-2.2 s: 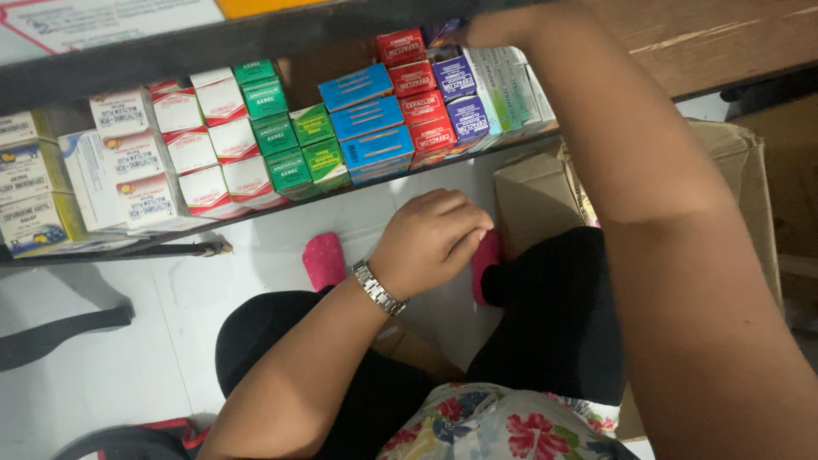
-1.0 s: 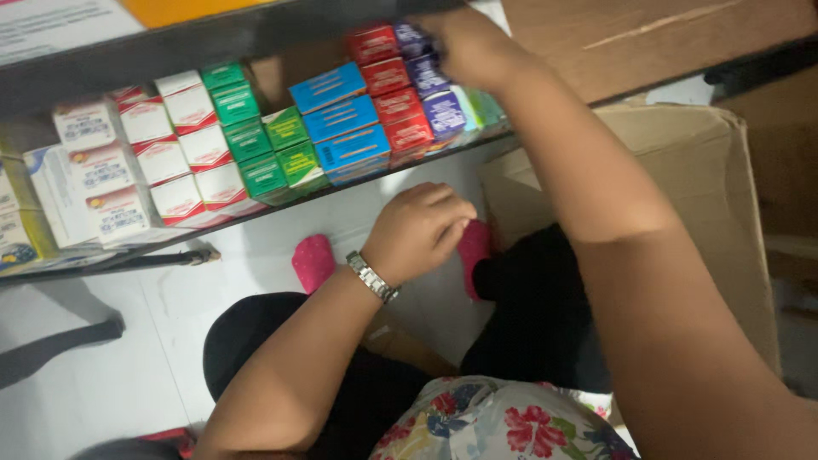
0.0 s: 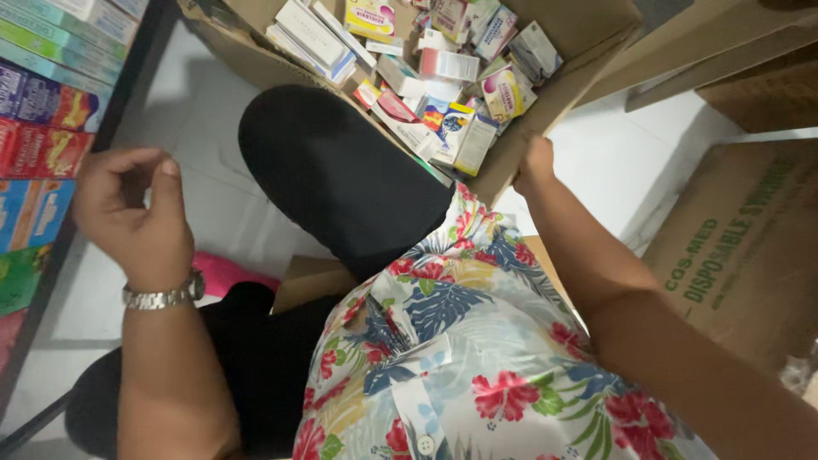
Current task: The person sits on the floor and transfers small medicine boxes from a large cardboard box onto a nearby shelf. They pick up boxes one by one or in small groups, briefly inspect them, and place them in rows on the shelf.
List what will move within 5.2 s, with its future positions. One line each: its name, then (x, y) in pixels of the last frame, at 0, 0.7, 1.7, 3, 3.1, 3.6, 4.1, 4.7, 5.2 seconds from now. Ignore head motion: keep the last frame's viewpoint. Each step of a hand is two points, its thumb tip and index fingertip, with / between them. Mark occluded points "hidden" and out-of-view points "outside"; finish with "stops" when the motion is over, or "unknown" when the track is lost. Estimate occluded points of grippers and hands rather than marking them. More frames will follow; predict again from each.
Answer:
large open cardboard box: (428, 70) (398, 78) (425, 63) stops
white box with pink swoosh: (399, 118) (399, 118) (399, 118) (477, 43) (462, 48) (413, 31) stops
left hand: (168, 164)/(155, 160) (228, 122)/(216, 123) (271, 83)/(223, 33) (244, 76)/(236, 67) (244, 75)/(234, 67) (261, 93)/(253, 89) (266, 94)/(262, 95) (273, 104)/(272, 102) (277, 109)/(276, 109)
right hand: (529, 131)/(523, 132) (516, 128)/(521, 128) (506, 146)/(518, 141) (485, 96)/(491, 96) (481, 111)/(506, 112) (448, 131)/(447, 133) (474, 156)/(469, 168) (466, 166)/(468, 169) (467, 164)/(468, 167)

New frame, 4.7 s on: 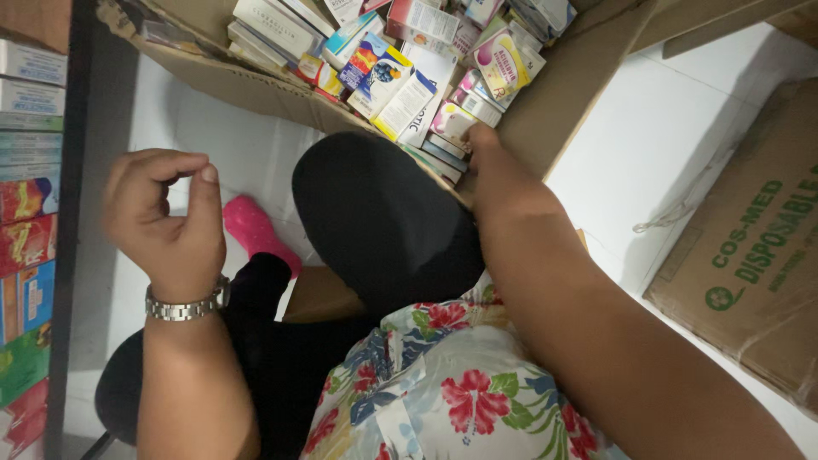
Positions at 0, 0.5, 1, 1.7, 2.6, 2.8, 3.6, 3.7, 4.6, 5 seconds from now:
white and blue medicine box: hidden hidden hidden hidden hidden hidden hidden hidden outside (337, 62)
pair of yellow and pink Aciclovir boxes: hidden hidden hidden hidden hidden hidden (527, 17) (531, 17) outside (306, 23)
yellow and pink Aciclovir box: (504, 64) (504, 64) (491, 60) (405, 32) stops
left hand: (206, 169)/(202, 170) (212, 174)/(208, 176) (218, 175)/(218, 176) (213, 174)/(211, 177) (225, 179)/(223, 177) (226, 183)/(224, 184) (223, 191)/(221, 181) (221, 193)/(219, 181) (257, 160)/(245, 141) (301, 155)/(183, 57)
right hand: (462, 124)/(466, 125) (463, 120)/(465, 123) (465, 103)/(482, 97) (481, 77)/(508, 61) (522, 34)/outside (528, 54)/(546, 23) (533, 54)/(552, 16) (533, 55)/(551, 11) outside (370, 90)/(324, 7)

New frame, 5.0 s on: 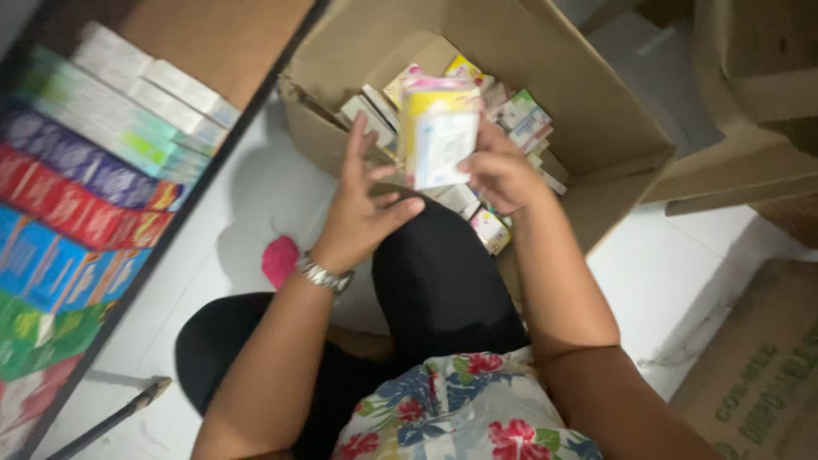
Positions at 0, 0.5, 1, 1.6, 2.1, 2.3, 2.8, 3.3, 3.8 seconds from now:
white and blue medicine box: (445, 148) (353, 207) (350, 159) (174, 84) (162, 70) (154, 79) (158, 78) hidden hidden
pair of yellow and pink Aciclovir boxes: (432, 121) (350, 150) (250, 125) (61, 127) (58, 132) (65, 126) (74, 127) (182, 129) (244, 190)
left hand: (409, 199)/(355, 124) (340, 171)/(297, 121) (219, 136)/(218, 114) (23, 154)/(47, 132) (16, 155)/(42, 132) (26, 153)/(50, 130) (41, 154)/(56, 127) (137, 153)/(148, 122) (244, 205)/(230, 171)
right hand: (465, 169)/(444, 116) (358, 190)/(351, 162) (391, 134)/(388, 108) (246, 67)/(223, 52) (235, 80)/(220, 51) (232, 91)/(212, 63) (248, 98)/(220, 68) (247, 90)/(234, 71) (516, 103)/(522, 97)

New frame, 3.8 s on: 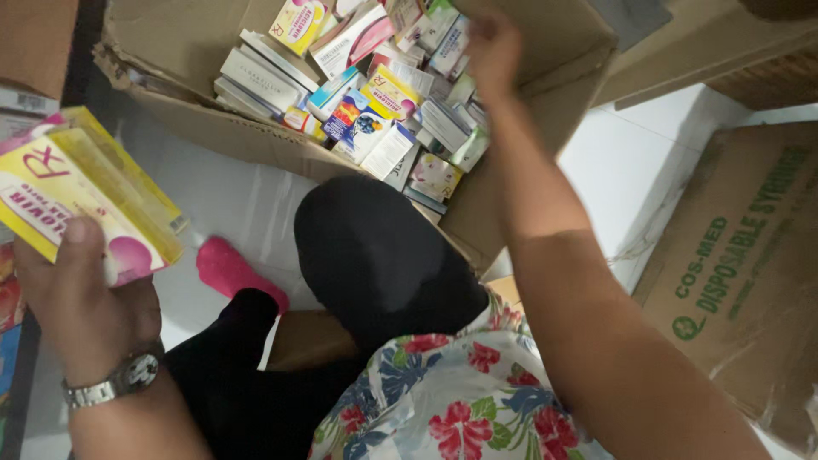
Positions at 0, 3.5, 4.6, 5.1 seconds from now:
pair of yellow and pink Aciclovir boxes: (87, 198) outside outside outside
left hand: (85, 225)/(61, 169) outside outside outside

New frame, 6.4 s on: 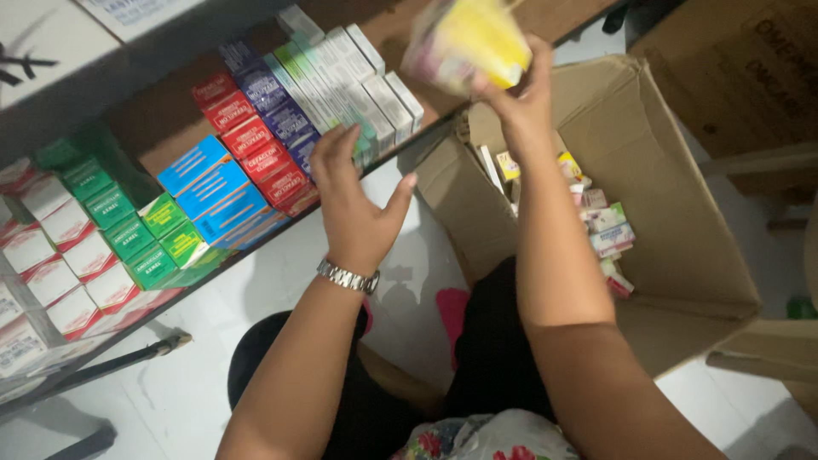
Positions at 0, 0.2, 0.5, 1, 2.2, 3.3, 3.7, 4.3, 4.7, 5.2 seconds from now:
pair of yellow and pink Aciclovir boxes: (470, 46) (471, 56) (429, 73) (420, 76) (415, 71) stops
yellow and pink Aciclovir box: (507, 165) (507, 165) (507, 165) (507, 165) (507, 165) (493, 158) (539, 84) (442, 172) (470, 181) (465, 42)
left hand: (409, 178)/(358, 129) (396, 178)/(368, 140) (392, 176)/(377, 154) (391, 176)/(381, 159) (402, 186)/(399, 173) (414, 191)/(412, 175) (426, 198)/(418, 167) (434, 192)/(416, 152) (426, 191)/(408, 144) (408, 169)/(398, 150)
right hand: (471, 90)/(502, 52) (467, 80)/(509, 63) (427, 103)/(468, 90) (436, 91)/(447, 78) (430, 96)/(448, 60) (495, 171)/(512, 156) (527, 116)/(540, 101) (494, 208)/(506, 144) (495, 176)/(503, 139) (467, 70)/(483, 39)

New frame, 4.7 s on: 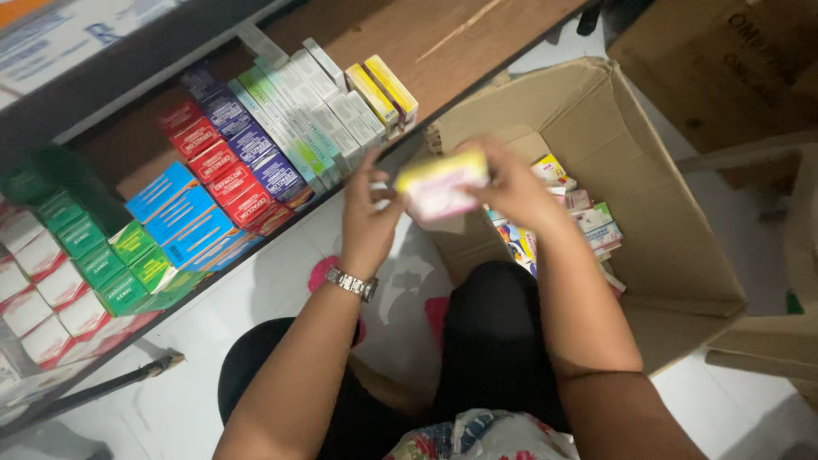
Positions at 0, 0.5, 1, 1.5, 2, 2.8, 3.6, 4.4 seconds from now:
pair of yellow and pink Aciclovir boxes: (381, 92) (381, 92) (381, 92) (381, 92) (381, 92) (377, 90) (399, 105) (399, 105)
yellow and pink Aciclovir box: (442, 185) (426, 54) (402, 73) (398, 57) (389, 64) (392, 73) (433, 101) (433, 101)
left hand: (402, 200)/(379, 156) (381, 180)/(369, 162) (372, 178)/(361, 162) (371, 180)/(362, 167) (368, 177)/(361, 166) (373, 178)/(365, 166) (390, 194)/(383, 183) (400, 223)/(398, 206)
right hand: (468, 179)/(471, 142) (434, 82)/(445, 51) (408, 100)/(420, 69) (408, 93)/(402, 72) (404, 99)/(398, 83) (393, 122)/(398, 87) (415, 126)/(441, 102) (565, 283)/(579, 276)

